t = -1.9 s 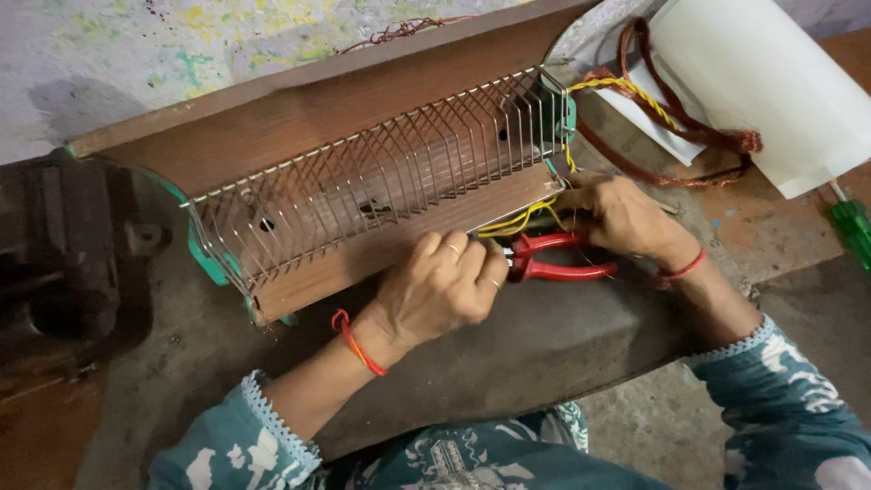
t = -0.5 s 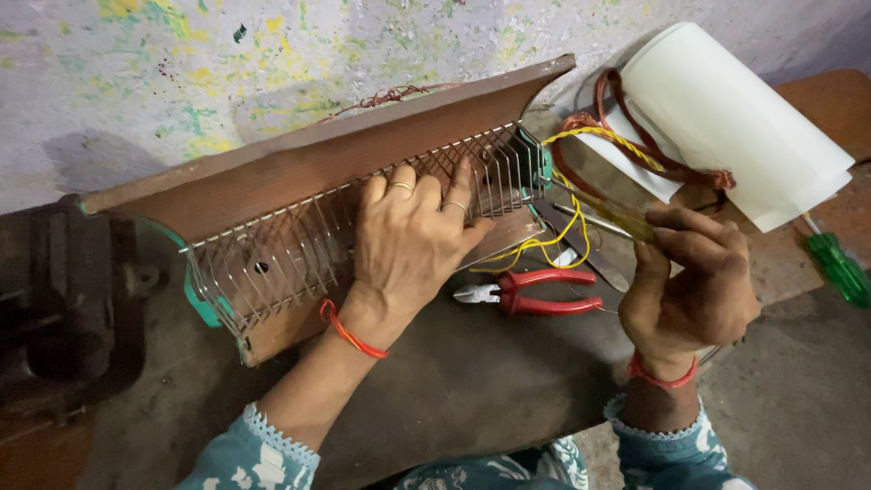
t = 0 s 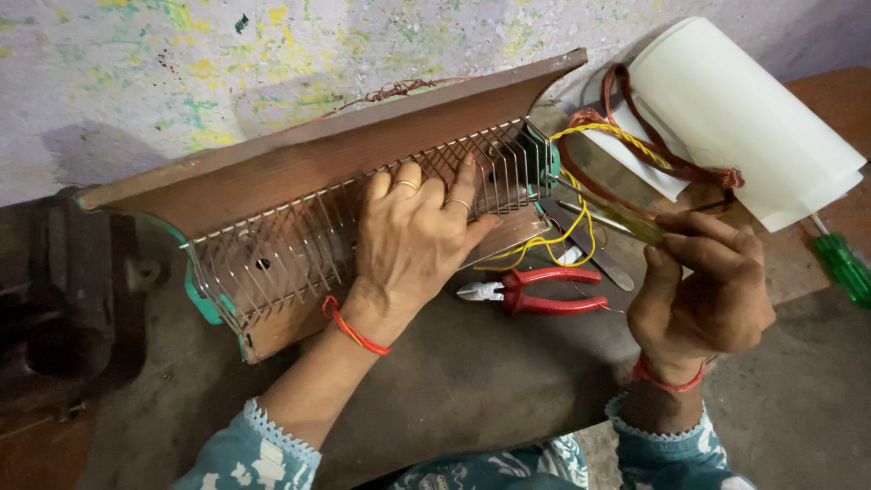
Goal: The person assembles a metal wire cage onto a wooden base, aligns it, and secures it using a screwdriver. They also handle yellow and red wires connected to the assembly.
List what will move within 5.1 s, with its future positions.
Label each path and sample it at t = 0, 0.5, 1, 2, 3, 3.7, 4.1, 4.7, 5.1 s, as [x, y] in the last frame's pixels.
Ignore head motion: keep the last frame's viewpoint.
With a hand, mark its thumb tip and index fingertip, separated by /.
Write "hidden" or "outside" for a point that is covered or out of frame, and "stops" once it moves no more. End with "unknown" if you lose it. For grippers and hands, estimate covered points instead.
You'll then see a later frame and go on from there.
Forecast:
yellow-handled screwdriver: [626, 218] [625, 221] [621, 212] [626, 210] [642, 206] [629, 207] [621, 205] [626, 209] [626, 210]
left hand: [493, 223]/[468, 161] [492, 224]/[467, 162] [483, 226]/[462, 160] [482, 230]/[461, 164] stops
right hand: [663, 229]/[680, 243] [651, 226]/[674, 238] [646, 218]/[660, 220] [663, 198]/[678, 216] [660, 201]/[697, 192] [655, 202]/[674, 192] [651, 183]/[675, 195] [644, 199]/[671, 212] [644, 190]/[675, 214]

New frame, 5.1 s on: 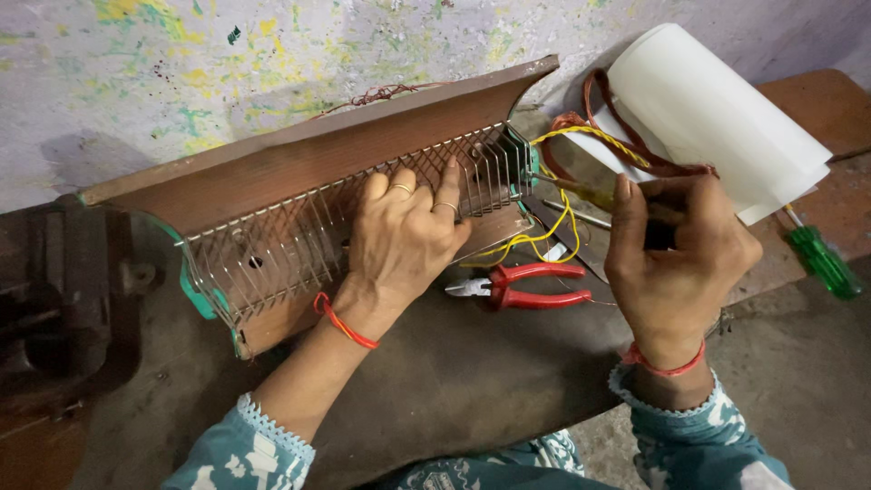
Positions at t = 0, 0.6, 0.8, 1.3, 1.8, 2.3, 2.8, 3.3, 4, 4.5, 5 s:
yellow-handled screwdriver: [606, 197] [603, 190] [608, 191] [617, 198] [607, 186] [613, 190] [604, 191] [608, 198] [611, 176] [610, 191] [610, 187]
right hand: [621, 178]/[650, 199] [630, 181]/[645, 189] [626, 179]/[648, 189] [622, 183]/[658, 197] [611, 174]/[631, 170] [624, 165]/[658, 177] [625, 184]/[661, 190] [612, 201]/[643, 193] [623, 155]/[655, 183] [605, 188]/[627, 180] [627, 157]/[658, 185]

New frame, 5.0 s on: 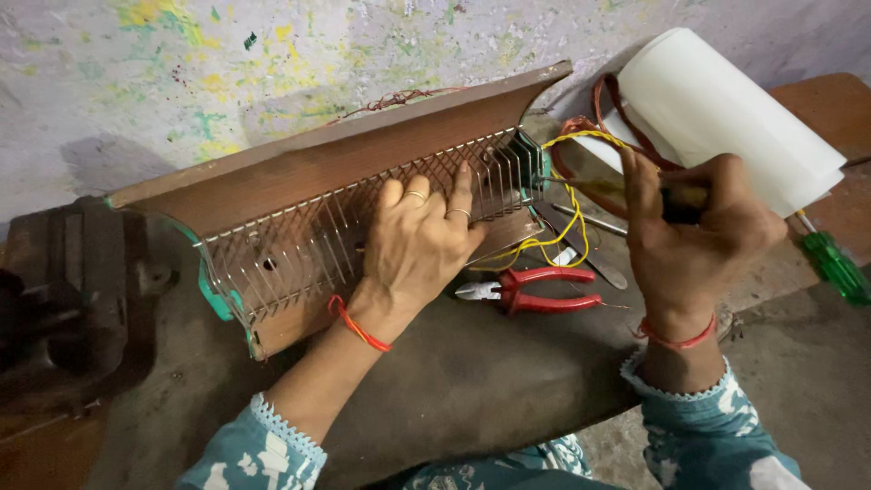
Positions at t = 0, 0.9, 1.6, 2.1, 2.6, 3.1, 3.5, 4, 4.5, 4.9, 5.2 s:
yellow-handled screwdriver: [623, 189] [622, 191] [618, 196] [619, 200] [616, 198] [615, 200] [611, 202] [620, 198] [615, 197] [621, 196] [625, 198]
left hand: [482, 227]/[463, 167] [480, 230]/[464, 166] [469, 217]/[463, 164] [459, 215]/[462, 163] [463, 216]/[464, 163] [469, 223]/[465, 167] [482, 230]/[467, 168] stops
right hand: [640, 159]/[672, 187] [647, 169]/[673, 183] [639, 192]/[651, 196] [621, 196]/[648, 189] [629, 191]/[647, 205] [629, 204]/[657, 192] [630, 179]/[660, 202] [634, 193]/[660, 191] [630, 168]/[669, 167] [634, 193]/[658, 189] [629, 194]/[661, 195]

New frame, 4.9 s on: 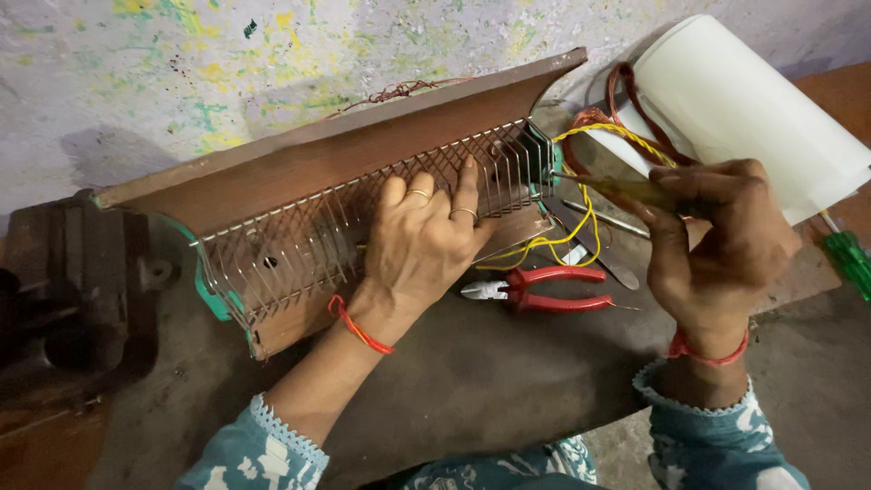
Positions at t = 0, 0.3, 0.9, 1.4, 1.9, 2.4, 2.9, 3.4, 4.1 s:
yellow-handled screwdriver: [636, 192] [639, 194] [632, 205] [629, 197] [650, 203] [622, 199] stops
left hand: [488, 226]/[468, 163] [486, 223]/[469, 161] [486, 222]/[470, 163] [490, 223]/[470, 163] [491, 228]/[473, 164] [467, 219]/[470, 164] [487, 230]/[472, 173] [469, 218]/[474, 171] [480, 224]/[474, 172]
right hand: [649, 189]/[676, 186] [644, 190]/[678, 191] [629, 205]/[681, 189] [650, 187]/[687, 195] [653, 210]/[682, 195] [634, 215]/[637, 197] [648, 197]/[652, 194] [625, 204]/[650, 203] [643, 204]/[642, 199]

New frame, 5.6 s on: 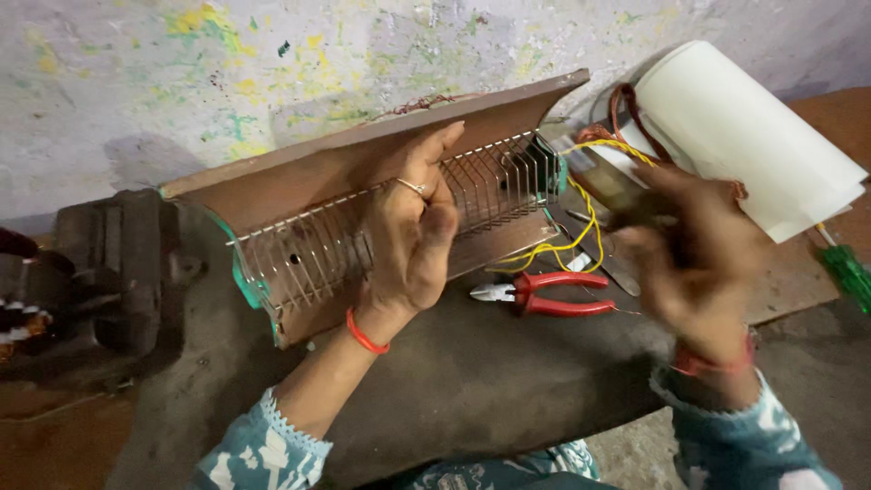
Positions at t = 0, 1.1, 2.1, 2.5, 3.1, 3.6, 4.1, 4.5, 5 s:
wooden fixture with metal wire cage: [384, 208] [391, 211] [395, 205] [388, 207] [388, 207] [388, 208] [383, 203] [386, 201] [397, 187]
yellow-handled screwdriver: [637, 211] [475, 256] [486, 250] [505, 250] [529, 246] [475, 258] [459, 251] [463, 260] [472, 241]
left hand: [460, 226]/[457, 132] [532, 286]/[456, 141] [531, 281]/[476, 158] [508, 240]/[484, 172] [469, 202]/[449, 200] [440, 185]/[419, 184] [441, 184]/[421, 182] [449, 192]/[426, 188] [465, 204]/[441, 199]
right hand: [616, 221]/[624, 189] [460, 227]/[465, 194] [465, 231]/[472, 195] [482, 203]/[490, 195] [494, 193]/[501, 168] [456, 247]/[443, 193] [452, 245]/[439, 184] [460, 236]/[442, 170] [467, 210]/[455, 148]

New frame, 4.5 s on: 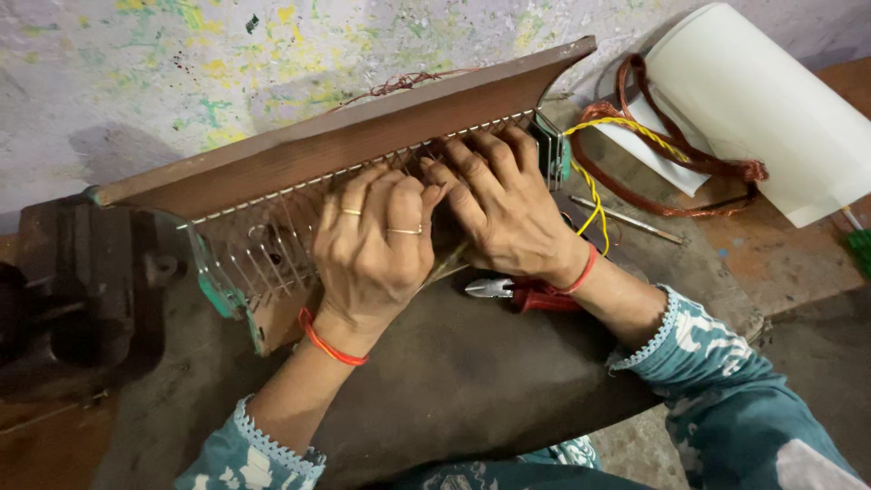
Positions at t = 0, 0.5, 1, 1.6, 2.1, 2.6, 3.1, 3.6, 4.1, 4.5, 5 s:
wooden fixture with metal wire cage: [365, 195] [380, 177] [412, 171] [422, 171] [420, 173] [412, 178] [414, 176] [418, 173] stops
yellow-handled screwdriver: [455, 256] [459, 239] [491, 234] [487, 222] [484, 231] [481, 295] [474, 300] [465, 306] [454, 313] stops
left hand: [435, 183]/[409, 180] [454, 196]/[427, 191] [493, 216]/[462, 210] [492, 234]/[465, 221] [496, 243]/[472, 233] [476, 241]/[466, 236] [485, 252]/[468, 245] [490, 267]/[475, 249] [489, 268]/[461, 255] [493, 263]/[468, 239] [449, 213]/[440, 153]
right hand: [452, 228]/[429, 157] [459, 200]/[442, 132] [486, 209]/[463, 122] [482, 218]/[455, 125] [485, 214]/[455, 125] [520, 278]/[507, 245] [480, 298]/[487, 262] [477, 299]/[478, 264] [486, 268]/[489, 246] [503, 244]/[497, 228] [473, 218]/[463, 223]

